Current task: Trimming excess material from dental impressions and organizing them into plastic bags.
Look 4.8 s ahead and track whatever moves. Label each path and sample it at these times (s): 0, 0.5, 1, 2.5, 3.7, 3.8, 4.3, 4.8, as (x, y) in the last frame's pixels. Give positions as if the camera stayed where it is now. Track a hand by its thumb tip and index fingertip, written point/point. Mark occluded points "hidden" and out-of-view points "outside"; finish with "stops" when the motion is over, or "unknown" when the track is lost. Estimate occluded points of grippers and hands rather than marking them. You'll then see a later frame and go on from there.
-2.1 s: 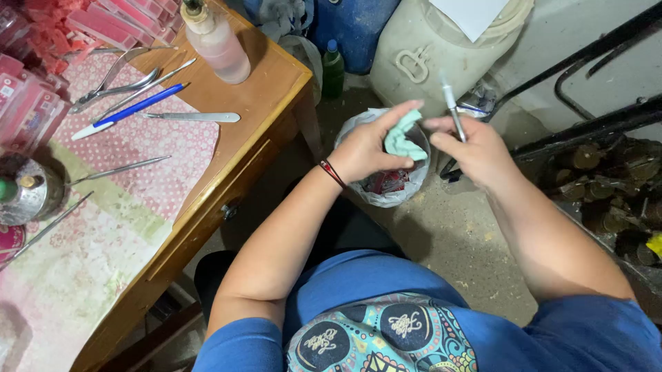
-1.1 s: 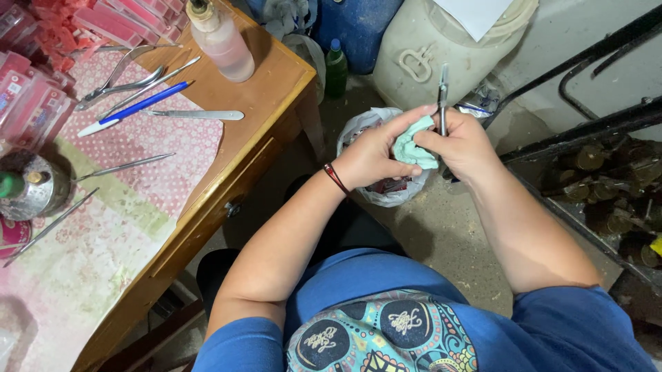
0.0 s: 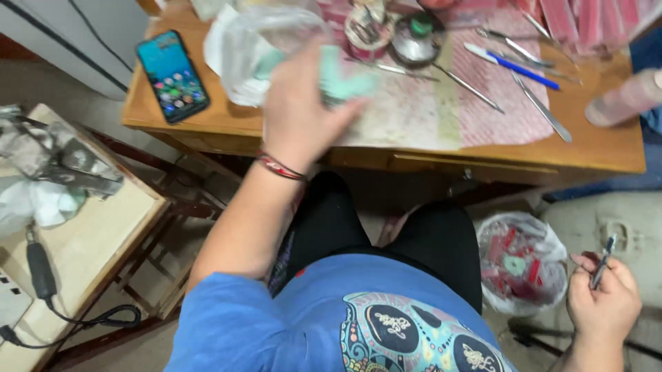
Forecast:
U-shaped green dental impression: (339, 81) (297, 53) (251, 53) (251, 53) (251, 53) (251, 53) (212, 59) (214, 61)
metal cutting pliers: (602, 263) (454, 122) (439, 105) (433, 107) stops
clear plastic bag: (259, 52) (259, 52) (259, 52) (259, 52) (264, 30) (254, 33) (205, 33) (189, 38)
white paper note: (217, 43) (217, 43) (227, 38) (279, 135) (256, 58) (252, 44) (200, 25) (190, 31)
left hand: (367, 102)/(326, 35) (311, 66)/(280, 81) (222, 47)/(204, 22) (261, 138)/(246, 113) (217, 80)/(236, 30) (215, 74)/(234, 17) (155, 11)/outside (175, 120)/(165, 101)
right hand: (587, 274)/(580, 254) (441, 133)/(455, 128) (453, 102)/(458, 98) (295, 128)/(300, 117) (284, 70)/(269, 47) (300, 66)/(270, 45) (269, 82)/(254, 66) (314, 91)/(298, 79)

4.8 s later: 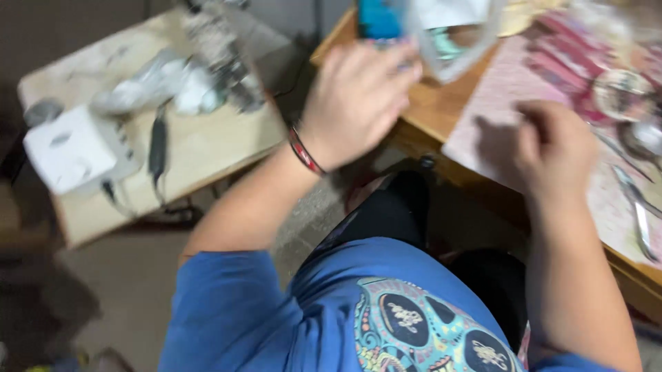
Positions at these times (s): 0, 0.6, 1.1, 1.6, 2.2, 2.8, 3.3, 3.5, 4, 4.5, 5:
clear plastic bag: (165, 85) (157, 80) (172, 85) (199, 97) (657, 107) (584, 127) (570, 128) (568, 131) (561, 137) (551, 141) (555, 102)
left hand: (402, 92)/(412, 71) (222, 98)/(201, 81) (229, 118)/(206, 101) (203, 92)/(192, 80) (614, 123)/(644, 85) (546, 126)/(562, 123) (545, 143)/(519, 139) (527, 146)/(522, 142) (539, 153)/(524, 146) (548, 155)/(510, 147) (515, 76)/(523, 76)
right hand: (529, 125)/(521, 106) (536, 127)/(556, 107) (534, 130)/(552, 105) (545, 132)/(544, 117) (629, 140)/outside (571, 123)/(571, 131) (572, 126)/(571, 137) (576, 127)/(577, 134) (567, 127)/(573, 137) (559, 127)/(564, 134) (531, 129)/(609, 95)

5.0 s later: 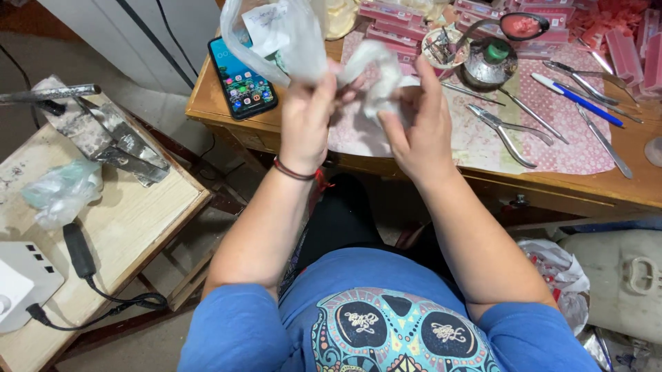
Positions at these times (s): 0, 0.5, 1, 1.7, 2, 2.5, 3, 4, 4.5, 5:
clear plastic bag: (372, 83) (376, 83) (403, 95) (404, 85) (418, 78) (420, 80) (419, 82) (419, 120) (418, 111) (442, 118)
left hand: (334, 75)/(347, 71) (384, 91)/(357, 93) (350, 91)/(347, 90) (401, 88)/(397, 53) (362, 58)/(355, 54) (409, 62)/(403, 24) (400, 58)/outside (397, 196)/(379, 190) (383, 169)/(397, 114) (395, 161)/(383, 159)
right hand: (384, 107)/(415, 61) (389, 99)/(400, 55) (436, 77)/(431, 74) (401, 76)/(412, 69) (440, 65)/(468, 59) (424, 61)/(442, 52) (445, 78)/(481, 24) (405, 148)/(413, 140) (425, 142)/(408, 127) (438, 149)/(441, 148)

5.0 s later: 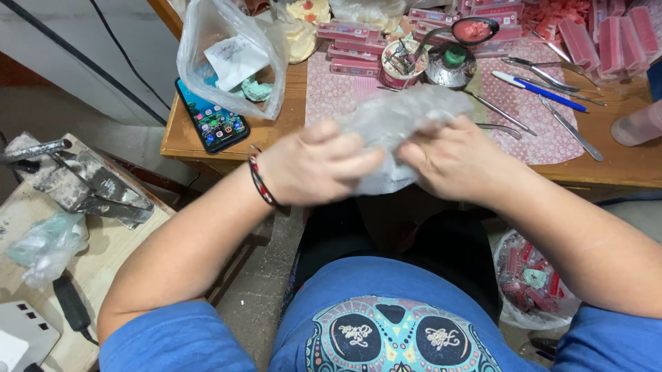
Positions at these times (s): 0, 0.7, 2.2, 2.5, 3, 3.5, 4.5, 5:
clear plastic bag: (398, 132) (349, 115) (349, 122) (339, 115) (336, 118) (344, 105) stops
creased white handwritten note: hidden hidden (359, 124) (352, 117) (364, 107) (404, 67) (425, 90) (443, 97)
left hand: (363, 177)/(353, 175) (328, 131)/(303, 99) (340, 159)/(338, 109) (341, 152)/(335, 151) (339, 145)/(336, 123) (383, 116)/(356, 44) (418, 127)/(404, 91) (423, 127)/(417, 106)
right hand: (405, 158)/(409, 156) (396, 155)/(401, 152) (383, 147)/(381, 107) (350, 140)/(364, 110) (366, 123)/(379, 99) (418, 58)/(422, 62) (456, 85)/(484, 85) (479, 106)/(479, 74)

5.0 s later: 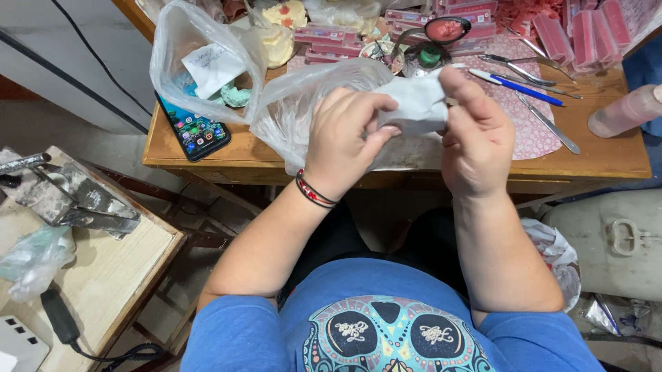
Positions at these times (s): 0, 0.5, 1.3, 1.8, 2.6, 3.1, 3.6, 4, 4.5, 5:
clear plastic bag: (307, 112) (307, 112) (307, 112) (307, 112) (307, 112) (319, 110) (302, 117) (294, 117) (303, 111) (306, 109)
creased white handwritten note: (416, 101) (406, 155) (422, 115) (429, 151) (450, 148) (522, 87) (513, 105) stops
crumpled white tissue: (344, 110) (344, 110) (344, 110) (344, 110) (344, 110) (344, 110) (333, 115) (362, 86) (395, 84) (407, 126)
rounded green dental impression: hidden hidden hidden (326, 128) (326, 128) (326, 128) (326, 128) (326, 120) (328, 115) (319, 112)
left hand: (399, 131)/(391, 111) (385, 126)/(386, 149) (398, 140)/(395, 122) (391, 170)/(413, 152) (425, 160)/(440, 117) (347, 148)/(324, 118) (336, 155)/(323, 152) (338, 152)/(308, 145) (332, 111)/(290, 105) (322, 129)/(304, 103)
right hand: (453, 109)/(453, 76) (420, 143)/(446, 97) (435, 140)/(453, 124) (439, 170)/(435, 157) (462, 164)/(465, 144) (513, 101)/(534, 72) (343, 135)/(341, 101) (371, 75)/(361, 77) (418, 75)/(406, 68) (417, 117)/(421, 98)

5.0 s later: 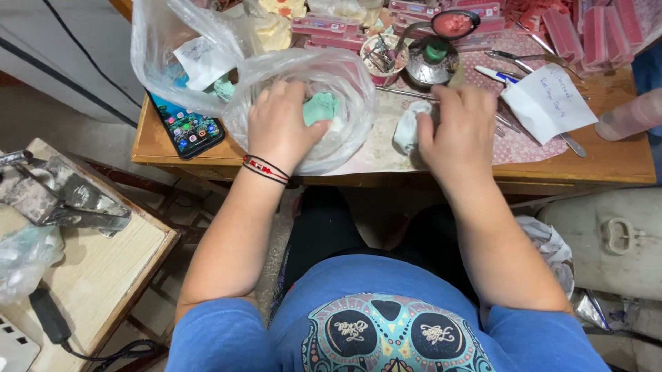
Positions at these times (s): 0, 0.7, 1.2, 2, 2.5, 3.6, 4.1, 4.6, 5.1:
clear plastic bag: (308, 109) (309, 114) (304, 122) (307, 120) (307, 119) (278, 105) (535, 202) outside outside
crumpled white tissue: (413, 127) (433, 126) stops
rounded green dental impression: (320, 107) (323, 112) (305, 106) (313, 101) (384, 46) (387, 116) stops
left hand: (323, 126)/(304, 98) (314, 125)/(312, 86) (304, 114)/(286, 93) (315, 109)/(303, 86) (307, 121)/(305, 111) (220, 44)/(205, 9) (524, 204)/(494, 115) (643, 234)/(651, 229) (643, 270)/(648, 264)
right hand: (422, 116)/(427, 96) (322, 128)/(335, 77) (335, 105)/(337, 109) (321, 120)/(322, 83) (394, 55)/(409, 44) (334, 132)/(334, 83) (572, 192)/(604, 184) outside (661, 329)/outside

